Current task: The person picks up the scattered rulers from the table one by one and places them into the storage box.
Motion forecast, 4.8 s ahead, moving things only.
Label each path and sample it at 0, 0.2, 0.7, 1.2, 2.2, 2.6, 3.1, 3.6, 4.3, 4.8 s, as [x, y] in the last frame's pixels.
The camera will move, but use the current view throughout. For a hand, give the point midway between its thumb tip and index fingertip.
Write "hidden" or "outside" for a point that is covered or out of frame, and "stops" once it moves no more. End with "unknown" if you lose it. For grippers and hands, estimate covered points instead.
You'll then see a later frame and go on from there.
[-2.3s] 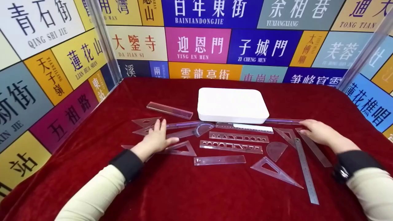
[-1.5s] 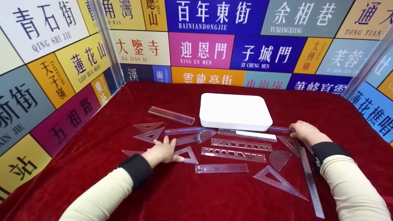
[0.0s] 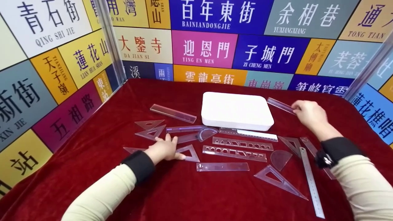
clear purple-tinted ruler: [285, 107] [270, 102] [235, 103] [230, 110] [230, 116] hidden hidden hidden hidden hidden
clear plastic straight ruler: [317, 157] [317, 157] [317, 157] [317, 157] [317, 157] [317, 157] [317, 157] [317, 157] [320, 155] [318, 143]
right hand: [297, 106] [280, 101] [245, 100] [239, 107] [239, 112] [254, 94] [302, 120] [324, 156] [330, 160] [325, 145]

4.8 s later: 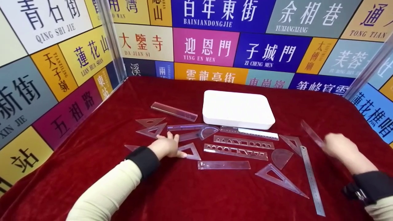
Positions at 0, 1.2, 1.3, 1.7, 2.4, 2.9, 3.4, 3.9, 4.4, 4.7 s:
clear plastic straight ruler: [319, 142] [238, 98] [238, 102] [235, 110] [237, 114] hidden hidden hidden hidden hidden
left hand: [186, 142] [187, 142] [187, 142] [187, 142] [187, 142] [187, 142] [179, 129] [160, 136] [157, 126] [156, 127]
right hand: [326, 143] [254, 100] [251, 103] [246, 110] [248, 107] [274, 110] stops

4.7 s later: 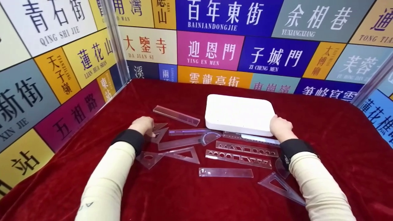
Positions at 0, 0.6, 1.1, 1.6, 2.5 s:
small clear triangle set square: [155, 126] [157, 127] [185, 101] [227, 93] hidden
left hand: [157, 131] [156, 130] [185, 105] [235, 99] [247, 119]

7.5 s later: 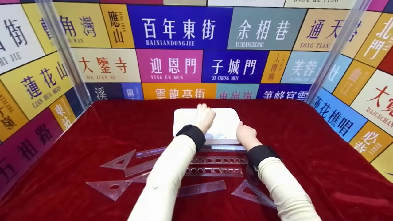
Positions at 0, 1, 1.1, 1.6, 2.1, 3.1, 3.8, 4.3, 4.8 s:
right hand: [246, 123] [245, 123] [245, 123] [245, 123] [245, 123] [245, 123] [257, 165] [255, 170] [256, 171]

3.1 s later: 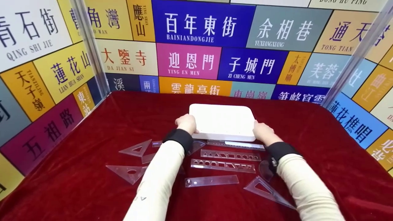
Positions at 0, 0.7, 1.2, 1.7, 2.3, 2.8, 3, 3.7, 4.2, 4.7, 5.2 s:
clear semicircular protractor: [265, 170] [265, 170] [265, 170] [268, 172] [272, 174] [274, 170] [270, 154] [236, 120] [232, 129] [234, 130] hidden
right hand: [259, 121] [271, 164] [268, 168] [269, 169] [272, 166] [279, 160] [276, 146] [241, 113] [240, 123] [237, 127] [238, 117]

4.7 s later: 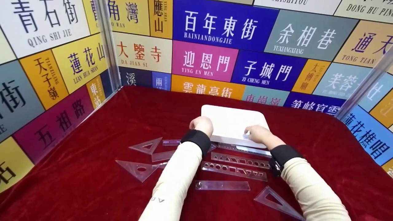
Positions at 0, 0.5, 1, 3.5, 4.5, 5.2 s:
long steel ruler: [314, 204] [314, 204] [314, 204] [323, 188] [244, 128] [235, 135]
right hand: [250, 132] [253, 122] [294, 122] [317, 163] [239, 115] [234, 129]

